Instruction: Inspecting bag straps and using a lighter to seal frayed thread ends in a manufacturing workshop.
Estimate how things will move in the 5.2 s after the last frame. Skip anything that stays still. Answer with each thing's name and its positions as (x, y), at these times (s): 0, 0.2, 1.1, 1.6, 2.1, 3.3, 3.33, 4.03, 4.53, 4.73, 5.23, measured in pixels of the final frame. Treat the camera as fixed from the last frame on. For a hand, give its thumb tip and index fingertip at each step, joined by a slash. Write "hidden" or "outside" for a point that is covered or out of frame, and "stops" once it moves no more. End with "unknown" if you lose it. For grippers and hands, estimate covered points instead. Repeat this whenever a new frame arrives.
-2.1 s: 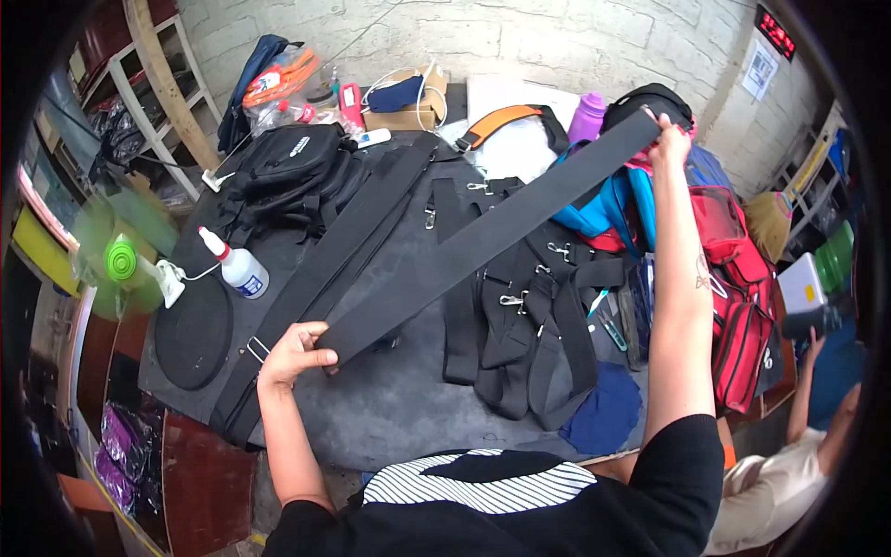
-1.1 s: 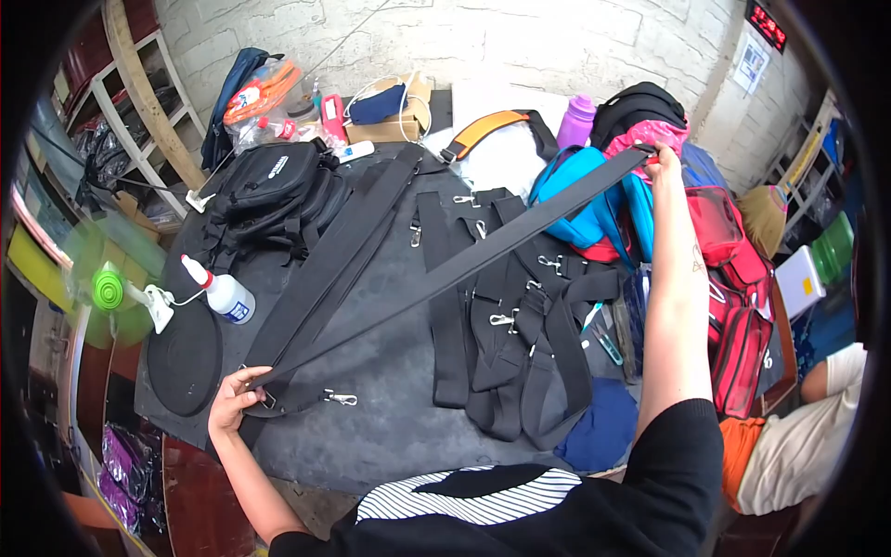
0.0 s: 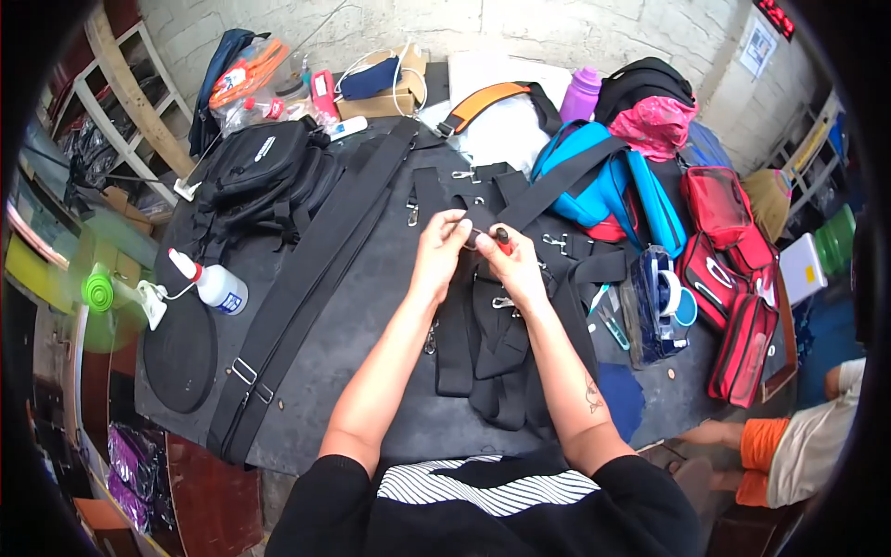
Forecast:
black webbing strap with metal slider and hooks: (526, 206) (531, 202) (523, 197) (519, 191) (524, 188) (510, 194) (511, 191) (497, 184) stops
red lighter: (504, 240) (538, 231) (534, 214) (533, 217) (513, 230) (527, 199) (526, 200) (506, 228) (504, 224) (506, 224) (517, 221)
left hand: (468, 224)/(465, 214) (499, 232)/(494, 227) (492, 210)/(499, 215) (466, 193)/(478, 205) (471, 186)/(486, 190) (494, 193)/(504, 205) (490, 196)/(501, 203) (466, 192)/(485, 196) (464, 188)/(478, 192) (462, 188)/(477, 191) (471, 187)/(483, 191)
right hand: (479, 239)/(486, 248) (516, 225)/(521, 241) (510, 213)/(520, 212) (506, 215)/(519, 212) (499, 221)/(515, 219) (528, 176)/(520, 188) (530, 174)/(519, 187) (496, 221)/(514, 210) stops

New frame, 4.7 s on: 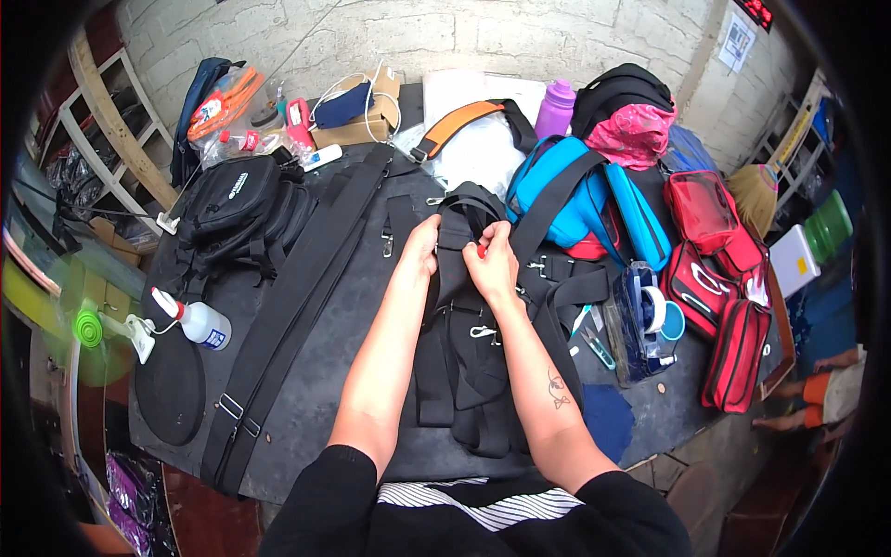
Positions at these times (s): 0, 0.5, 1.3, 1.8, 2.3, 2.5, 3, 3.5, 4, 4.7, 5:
black webbing strap with metal slider and hooks: (471, 206) (468, 208) (474, 230) (477, 205) (474, 204) (468, 207) (471, 205) (476, 201) (473, 206) (470, 218) (466, 204)
red lighter: (482, 251) (492, 247) (511, 242) (493, 260) (482, 261) (479, 274) (484, 249) (481, 255) (479, 260) (478, 251) (477, 247)
left hand: (437, 215)/(452, 217) (445, 214)/(458, 218) (450, 213)/(465, 226) (453, 203)/(458, 207) (444, 202)/(452, 204) (421, 205)/(429, 197) (422, 209)/(447, 203) (445, 201)/(472, 213) (429, 213)/(468, 225) (448, 224)/(469, 234) (442, 199)/(468, 216)
right hand: (473, 244)/(492, 233) (470, 245)/(486, 235) (490, 228)/(488, 240) (483, 265)/(486, 247) (487, 264)/(484, 251) (458, 275)/(469, 254) (477, 245)/(496, 235) (462, 242)/(479, 240) (471, 254)/(490, 247) (466, 252)/(485, 249) (465, 237)/(488, 230)

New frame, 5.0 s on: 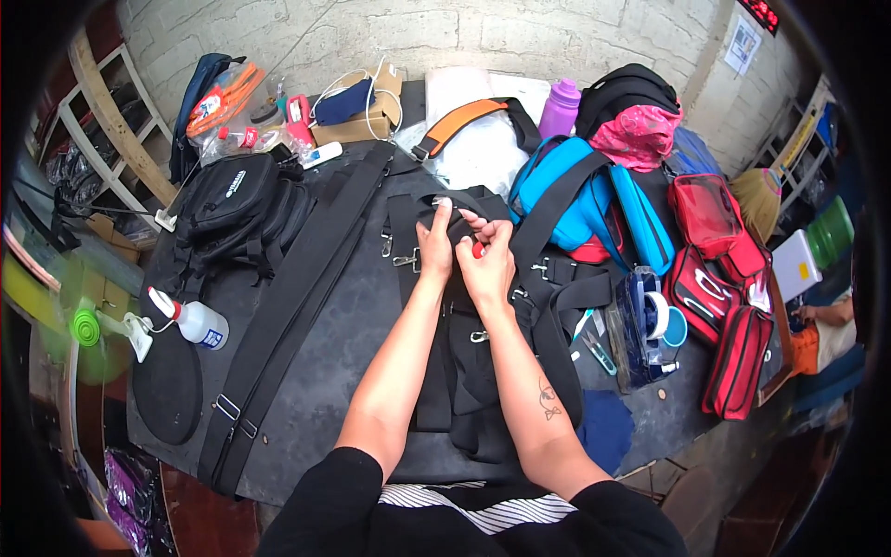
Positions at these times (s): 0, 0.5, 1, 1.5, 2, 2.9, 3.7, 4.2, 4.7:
black webbing strap with metal slider and hooks: (466, 205) (456, 224) (470, 247) (477, 219) (448, 300) (388, 283) (422, 243) (451, 263) (407, 290)
red lighter: (477, 249) (477, 246) (496, 237) (540, 223) (551, 231) (571, 247) hidden hidden (437, 267)
left hand: (442, 200)/(468, 217) (429, 204)/(466, 209) (466, 231)/(459, 224) (421, 273)/(429, 220) (421, 317)/(443, 209) (250, 343)/(255, 271) (200, 416)/(195, 401) (280, 377)/(273, 338) (262, 382)/(248, 335)
right hand: (465, 238)/(488, 232) (467, 238)/(492, 228) (488, 239)/(493, 231) (513, 221)/(544, 210) (463, 311)/(443, 258) (565, 272)/(534, 210) (650, 103)/(648, 94) (642, 135)/(638, 116) (441, 292)/(416, 262)

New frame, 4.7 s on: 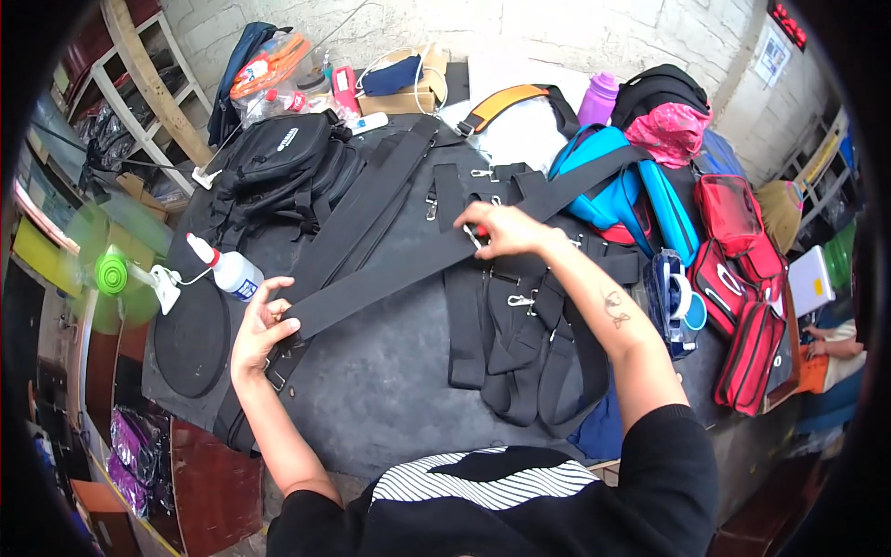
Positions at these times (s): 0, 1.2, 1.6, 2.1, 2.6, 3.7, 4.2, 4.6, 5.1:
black webbing strap with metal slider and hooks: (452, 248) (484, 198) (516, 246) (528, 203) (538, 193) (539, 193) (534, 193) (532, 191) (524, 197)
red lighter: (480, 231) hidden hidden (539, 229) (538, 222) (529, 232) (537, 229) (536, 220) (543, 221)
left hand: (302, 326)/(291, 280) (351, 268)/(369, 244) (460, 228)/(467, 222) (500, 185)/(515, 192) (494, 183)/(532, 190) (490, 182)/(528, 185) (486, 181)/(524, 185) (485, 182)/(522, 185) (509, 184)/(517, 201)
right hand: (482, 255)/(460, 225) (627, 127)/(622, 101) (546, 210)/(557, 193) (531, 218)/(548, 220) (528, 215)/(549, 212) (521, 227)/(538, 224) (528, 224)/(547, 222) (528, 213)/(545, 212) (544, 191)/(544, 204)

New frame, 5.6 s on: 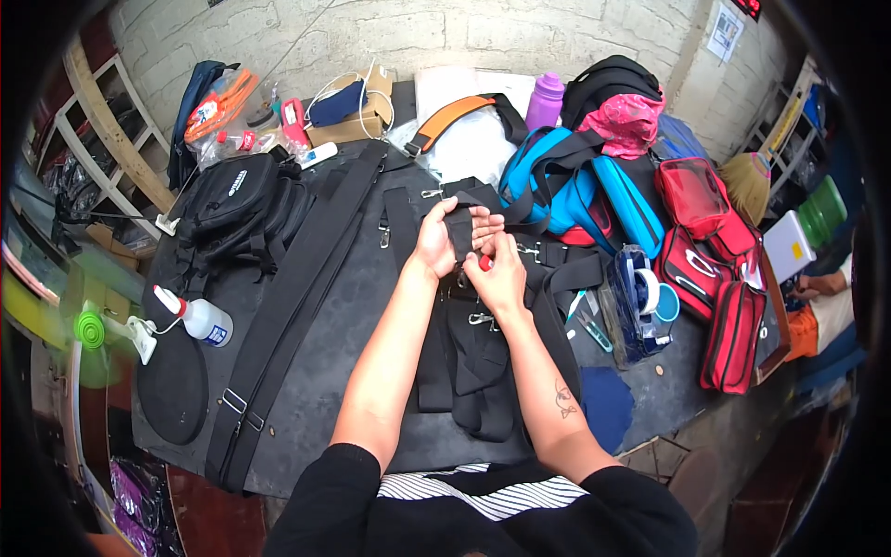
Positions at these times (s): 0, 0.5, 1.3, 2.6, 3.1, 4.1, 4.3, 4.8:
black webbing strap with metal slider and hooks: (465, 223) (464, 218) (471, 208) (463, 212) (476, 219) (362, 232) (357, 284) (328, 282)
red lighter: (484, 260) (480, 264) (476, 250) (479, 249) (504, 239) hidden hidden hidden
left hand: (451, 197)/(487, 211) (446, 193)/(490, 211) (450, 197)/(497, 213) (448, 207)/(489, 214) (460, 210)/(464, 245) (169, 316)/(177, 279) (149, 395)/(152, 367) (163, 427)/(171, 404)
right hand: (472, 256)/(490, 251) (471, 261)/(488, 256) (464, 247)/(483, 236) (468, 243)/(490, 230) (470, 247)/(504, 205) (522, 167)/(520, 149) (513, 201)/(502, 185) (557, 156)/(559, 137)

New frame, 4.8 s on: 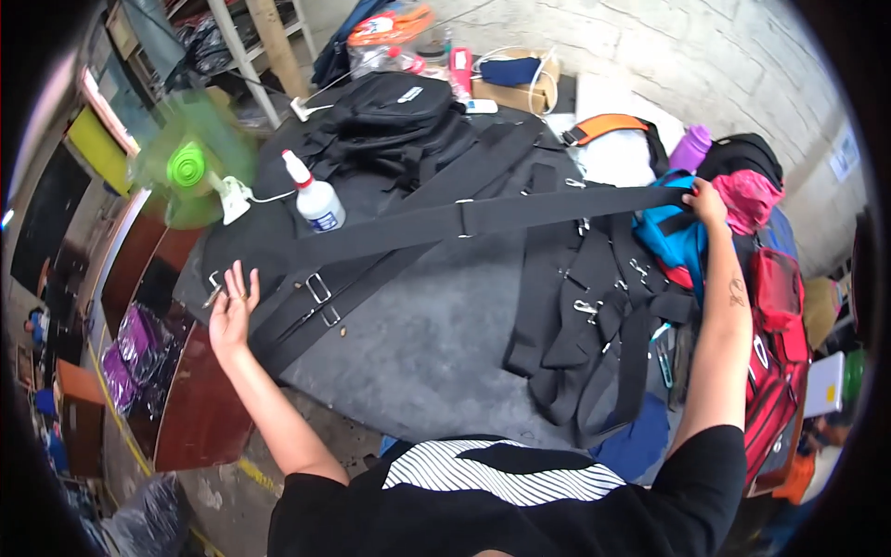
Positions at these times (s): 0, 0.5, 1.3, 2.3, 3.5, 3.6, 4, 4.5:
black webbing strap with metal slider and hooks: (466, 219) (460, 228) (401, 214) (370, 207) (391, 196) stops
red lighter: hidden (676, 174) (586, 90) (647, 253) (596, 310) (600, 296) (593, 281) (587, 276)
left hand: (221, 290)/(241, 272) (169, 349)/(174, 323) (186, 396)/(174, 395) (232, 351)/(232, 360) (570, 235)/(583, 254) (591, 230)/(600, 242) (583, 210)/(611, 218) (579, 216)/(609, 221)
right hand: (685, 199)/(691, 184) (673, 173)/(681, 164) (563, 94)/(572, 73) (631, 262)/(634, 247) (579, 310)/(585, 302) (588, 298)/(596, 290) (586, 267)/(594, 271) (581, 265)/(599, 268)

